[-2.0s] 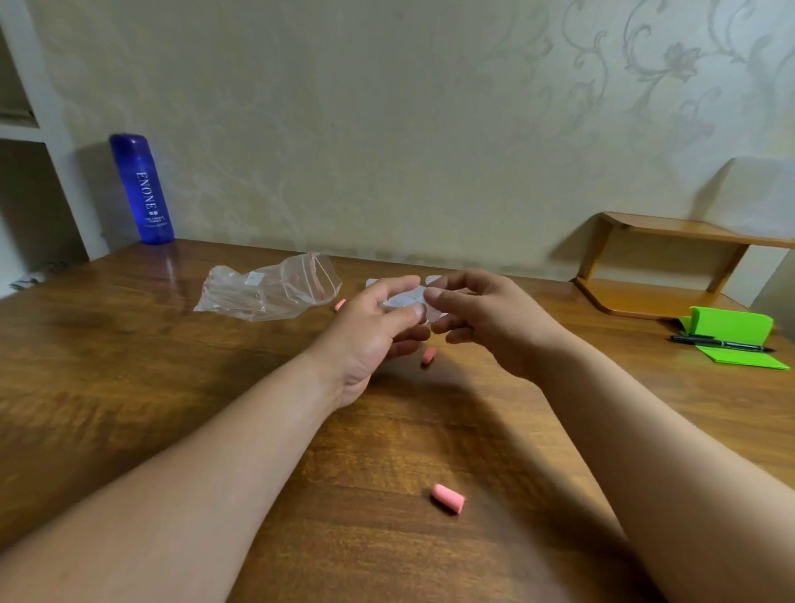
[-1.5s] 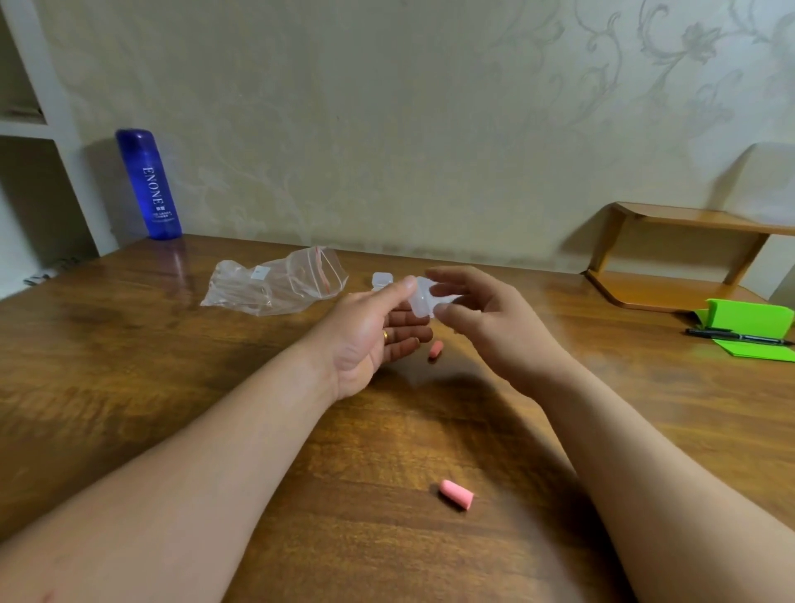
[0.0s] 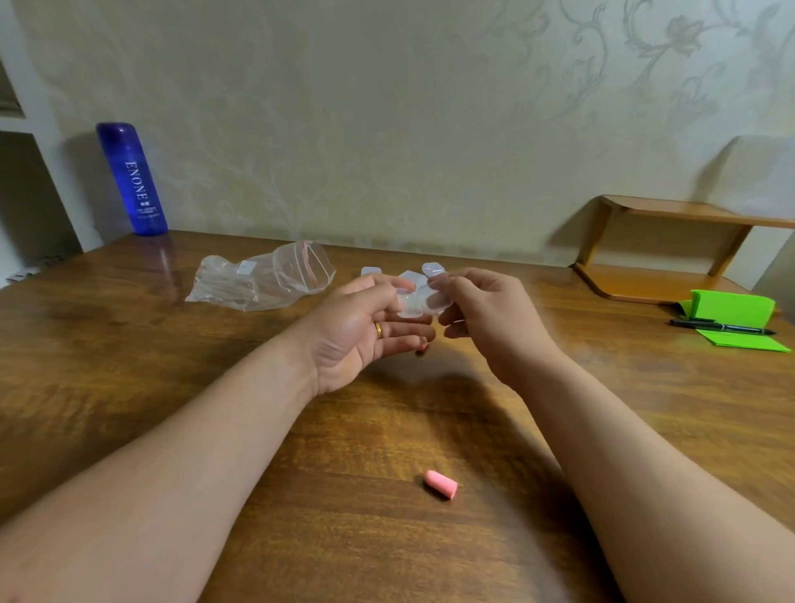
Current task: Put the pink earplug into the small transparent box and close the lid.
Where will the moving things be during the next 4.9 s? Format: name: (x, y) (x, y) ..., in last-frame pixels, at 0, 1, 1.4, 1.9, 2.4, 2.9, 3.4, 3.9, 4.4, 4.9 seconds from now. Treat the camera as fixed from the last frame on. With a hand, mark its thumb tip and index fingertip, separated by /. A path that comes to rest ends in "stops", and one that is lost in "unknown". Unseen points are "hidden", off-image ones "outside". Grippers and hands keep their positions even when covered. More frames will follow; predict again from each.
small transparent box: (416, 300) (371, 297) (384, 311) (394, 320) (378, 291) (371, 292) (386, 314) stops
pink earplug: (440, 484) (434, 482) (421, 332) (395, 325) (383, 308) (377, 311) (392, 326) (395, 328) (392, 326) hidden
pink earplug: (422, 348) (422, 348) (422, 348) (422, 348) (422, 348) (404, 332) (386, 315) (391, 318) (389, 315) hidden
left hand: (402, 311)/(417, 292) (366, 272)/(397, 299) (384, 285)/(409, 308) (394, 293)/(434, 310) (373, 273)/(403, 287) (364, 279)/(393, 290) (394, 289)/(415, 295) (382, 289)/(415, 305) (377, 278)/(414, 301) (392, 306)/(410, 304)
right hand: (451, 286)/(432, 289) (446, 498)/(460, 485) (419, 346)/(435, 338) (395, 321)/(403, 322) (458, 280)/(442, 278) (425, 327)/(428, 320) (395, 307)/(390, 300) (405, 297)/(391, 298) (417, 276)/(397, 278) (385, 316)/(402, 298)

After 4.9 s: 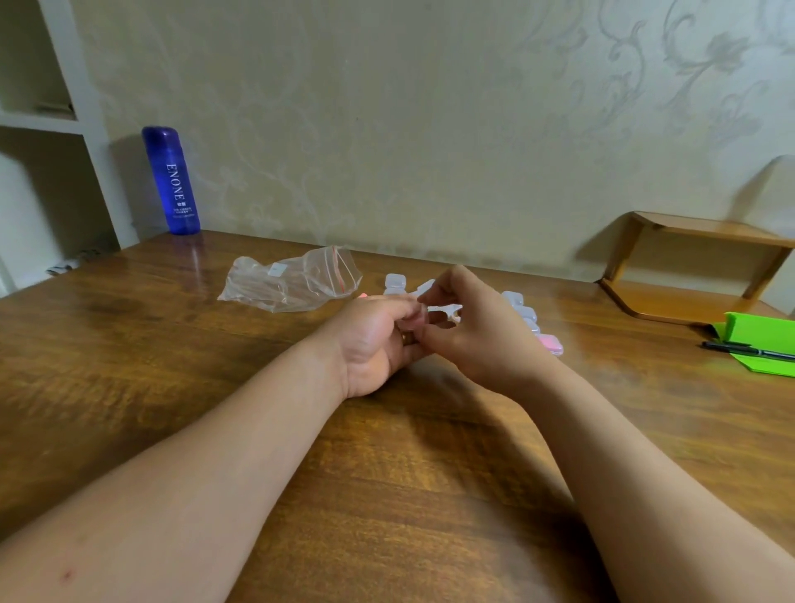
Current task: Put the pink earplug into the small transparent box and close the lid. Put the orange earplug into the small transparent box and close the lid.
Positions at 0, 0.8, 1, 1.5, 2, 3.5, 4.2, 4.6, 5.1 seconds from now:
small transparent box: (414, 318) (508, 306) (522, 320) (517, 339) (523, 346) stops
left hand: (421, 314)/(440, 312) (408, 283)/(412, 288) (412, 282)/(416, 286) (411, 278)/(413, 284) (405, 275)/(413, 283) (436, 315)/(434, 321) (452, 320)/(451, 301) (450, 332)/(453, 304) (442, 341)/(445, 319)
right hand: (414, 323)/(432, 306) (499, 304)/(492, 287) (518, 322)/(509, 307) (512, 337)/(506, 327) (504, 316)/(499, 307) (435, 335)/(447, 301) (452, 311)/(451, 313) (450, 311)/(458, 321) (437, 323)/(453, 329)

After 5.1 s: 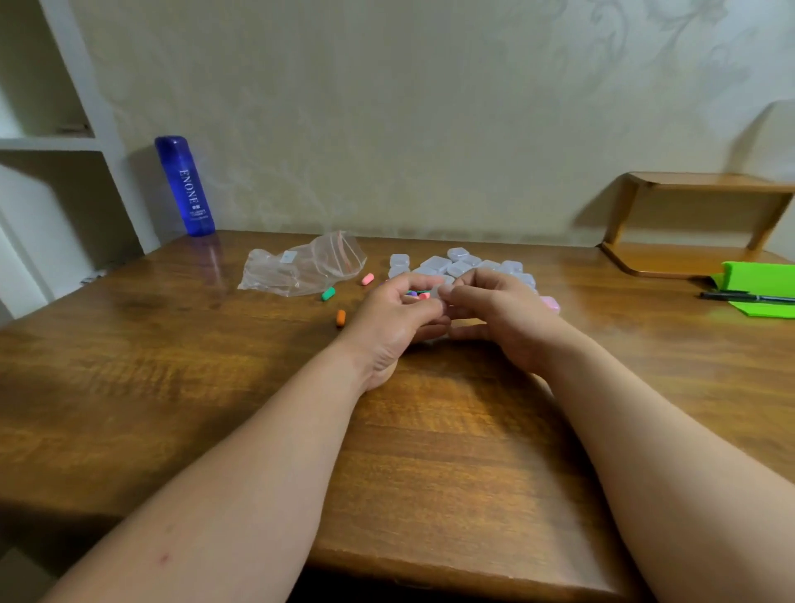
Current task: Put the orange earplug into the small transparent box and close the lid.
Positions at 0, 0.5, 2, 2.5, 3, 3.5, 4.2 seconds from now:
small transparent box: (445, 293) (437, 294) (345, 279) (353, 283) (373, 291) (362, 285) (354, 280)
pink earplug: hidden hidden (407, 314) (408, 309) (374, 304) (363, 305) (356, 299)
left hand: (446, 306)/(448, 286) (440, 299)/(444, 284) (348, 267)/(372, 282) (355, 270)/(378, 286) (366, 269)/(412, 276) (355, 266)/(390, 280) (350, 262)/(379, 277)
right hand: (440, 290)/(455, 295) (439, 291)/(447, 293) (418, 316)/(414, 302) (417, 309)/(412, 308) (376, 304)/(380, 298) (438, 264)/(425, 260) (414, 300)/(406, 294)

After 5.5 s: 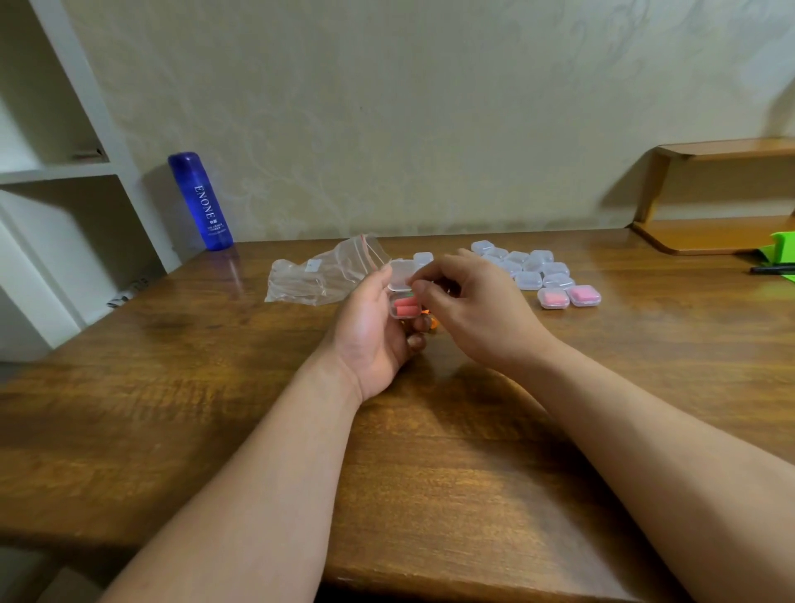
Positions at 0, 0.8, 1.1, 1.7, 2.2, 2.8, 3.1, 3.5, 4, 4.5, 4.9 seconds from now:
small transparent box: (404, 292) (412, 304) (415, 306) (507, 282) (510, 291) hidden hidden hidden hidden hidden hidden
small transparent box: hidden hidden hidden (472, 279) (472, 279) (472, 279) (472, 279) (461, 279) (446, 278) (429, 278) (433, 293)
left hand: (391, 269)/(434, 283) (411, 289)/(424, 284) (415, 294)/(414, 280) (420, 280)/(416, 272) (415, 281)/(413, 269) (402, 283)/(404, 266) (387, 279)/(399, 273) (393, 278)/(400, 272) (391, 278)/(397, 272) (427, 278)/(428, 254) (434, 291)/(436, 273)
right hand: (422, 283)/(414, 288) (409, 306)/(422, 285) (415, 310)/(425, 286) (501, 281)/(486, 268) (510, 288)/(497, 281) (495, 289)/(478, 275) (504, 279)/(481, 254) (476, 277)/(467, 265) (473, 279)/(466, 259) (430, 265)/(430, 268) (438, 277)/(440, 283)

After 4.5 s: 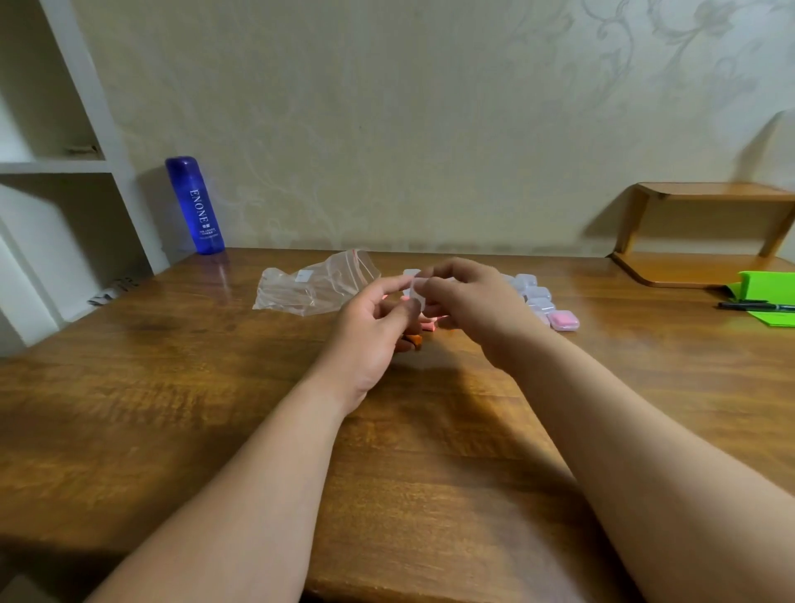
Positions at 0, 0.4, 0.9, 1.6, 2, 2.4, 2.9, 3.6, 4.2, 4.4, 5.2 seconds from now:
small transparent box: (416, 296) (420, 311) (420, 319) (416, 315) (420, 311) (373, 309) (364, 310) (381, 319) stops
orange earplug: (414, 339) (414, 339) (414, 339) (414, 339) (414, 339) (414, 339) (410, 336) (387, 318) (382, 339) stops
orange earplug: (451, 324) (451, 324) (451, 324) (451, 324) (451, 324) (451, 324) (451, 324) (451, 324) (451, 324) (451, 324) (436, 301)
left hand: (415, 296)/(417, 273) (421, 310)/(424, 291) (422, 313)/(428, 300) (394, 309)/(408, 300) (415, 333)/(420, 309) (364, 280)/(405, 307) (352, 283)/(389, 303) (362, 287)/(407, 302) stops
right hand: (418, 284)/(418, 287) (425, 295)/(427, 301) (421, 300)/(423, 306) (436, 293)/(429, 296) (441, 284)/(430, 297) (463, 264)/(446, 277) (414, 334)/(421, 329) (398, 319)/(400, 318) (406, 302)/(400, 303) (480, 285)/(466, 275) (457, 320)/(450, 317)

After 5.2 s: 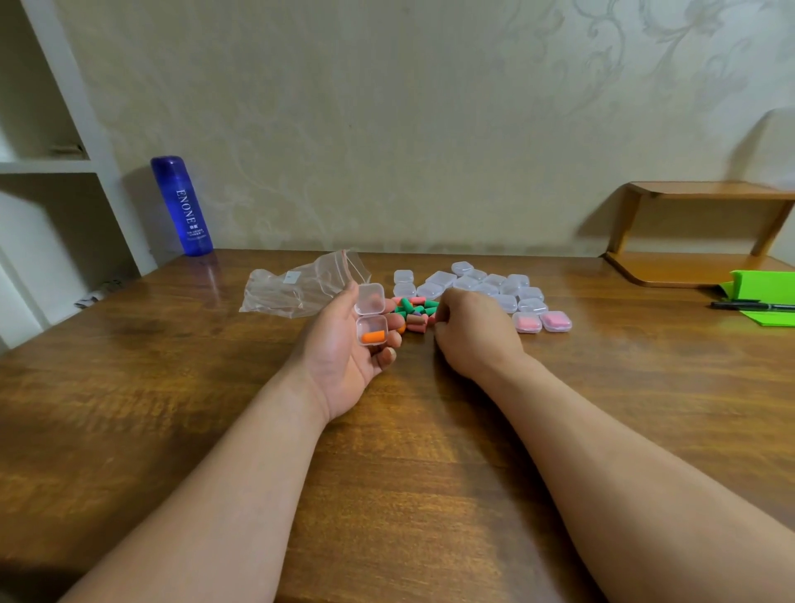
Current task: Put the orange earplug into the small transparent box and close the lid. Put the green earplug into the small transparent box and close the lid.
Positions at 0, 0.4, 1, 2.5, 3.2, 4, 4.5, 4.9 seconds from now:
small transparent box: (371, 315) (373, 315) (372, 320) (381, 331) (457, 316) (470, 317) stops
orange earplug: (426, 300) (417, 287) (371, 325) hidden hidden hidden hidden hidden
left hand: (353, 285)/(396, 305) (359, 284)/(402, 303) (360, 290)/(406, 302) (381, 322)/(397, 307) (385, 292)/(393, 292) (387, 286)/(394, 287) stops
right hand: (448, 319)/(441, 316) (426, 292)/(425, 284) (385, 327)/(372, 323) (379, 338)/(377, 300) (460, 308)/(449, 299) (534, 292)/(526, 276) (537, 295)/(531, 284) (513, 254)/(514, 237)

